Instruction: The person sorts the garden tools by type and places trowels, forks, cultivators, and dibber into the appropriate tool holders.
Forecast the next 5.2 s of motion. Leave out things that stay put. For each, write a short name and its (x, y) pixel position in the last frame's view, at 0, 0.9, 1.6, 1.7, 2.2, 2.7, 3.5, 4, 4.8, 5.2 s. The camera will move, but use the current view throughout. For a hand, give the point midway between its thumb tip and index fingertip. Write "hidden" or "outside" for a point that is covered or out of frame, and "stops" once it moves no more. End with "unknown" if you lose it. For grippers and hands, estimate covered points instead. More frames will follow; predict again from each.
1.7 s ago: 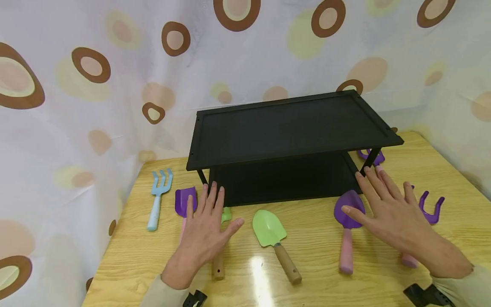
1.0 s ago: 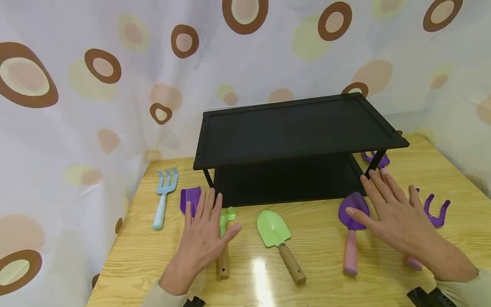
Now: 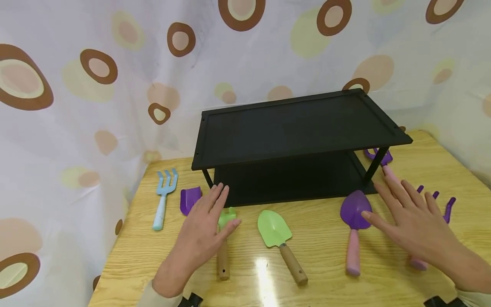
purple cultivator with pink handle: (442, 219) (442, 219) (427, 225) (426, 223) (432, 219) (442, 213) (452, 181) (453, 157) (415, 129) (386, 127)
left hand: (239, 200) (236, 158) stops

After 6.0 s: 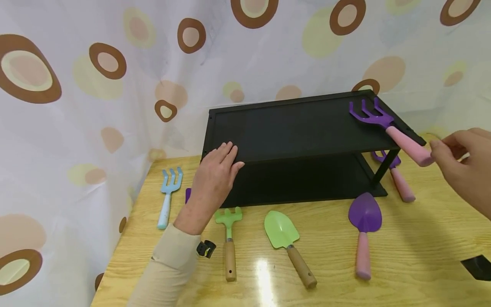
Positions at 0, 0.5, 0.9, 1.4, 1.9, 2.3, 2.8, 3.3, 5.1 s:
purple cultivator with pink handle: (389, 129) (385, 125) (378, 120) (373, 115) stops
purple cultivator with pink handle: (394, 170) (394, 170) (394, 170) (394, 170) (394, 170) (394, 170) (394, 170) (394, 170) (432, 150)
right hand: (431, 147) (417, 158) (403, 154) (395, 148) (400, 153) (415, 171) (408, 185) (402, 186) (452, 167)

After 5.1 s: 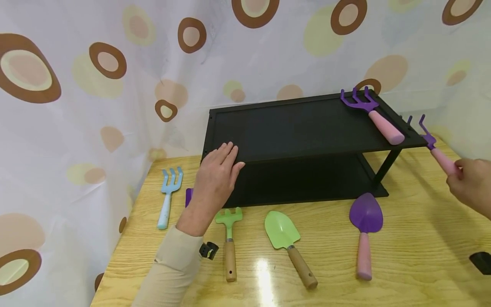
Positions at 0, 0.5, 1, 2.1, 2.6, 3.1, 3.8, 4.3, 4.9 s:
purple cultivator with pink handle: (433, 150) (436, 137) (438, 124) (377, 112) (352, 124) (336, 123) (327, 117) stops

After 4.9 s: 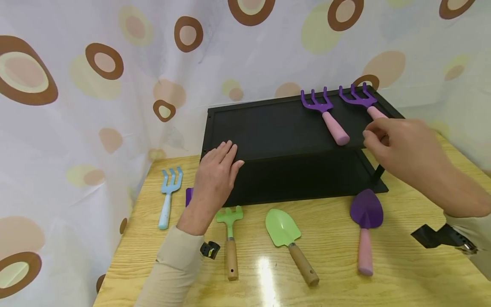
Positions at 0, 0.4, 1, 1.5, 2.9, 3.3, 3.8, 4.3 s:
purple trowel with pink handle: (364, 229) (364, 229) (364, 229) (366, 229) (371, 210) (371, 196) (365, 188) (364, 183)
right hand: (367, 136) (384, 159) (365, 208) (360, 232) (372, 213) (374, 201) (369, 196) (366, 190)

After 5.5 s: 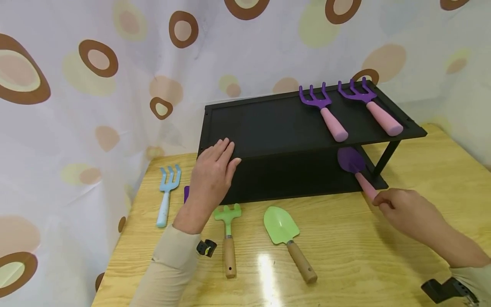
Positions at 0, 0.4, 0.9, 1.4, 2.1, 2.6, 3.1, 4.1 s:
purple trowel with pink handle: (358, 174) (354, 167) (351, 158) stops
right hand: (376, 202) (368, 196) (366, 190) (363, 189) (340, 215) (312, 239) (299, 258) (307, 252)

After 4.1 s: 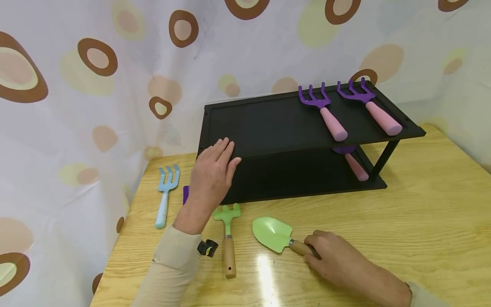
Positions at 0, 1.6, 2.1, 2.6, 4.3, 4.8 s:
green trowel with wooden handle: (290, 243) (325, 203) (326, 194) (325, 191) (319, 183) (317, 177)
right hand: (306, 252) (337, 215) (337, 202) (328, 196) (333, 208) (325, 204)

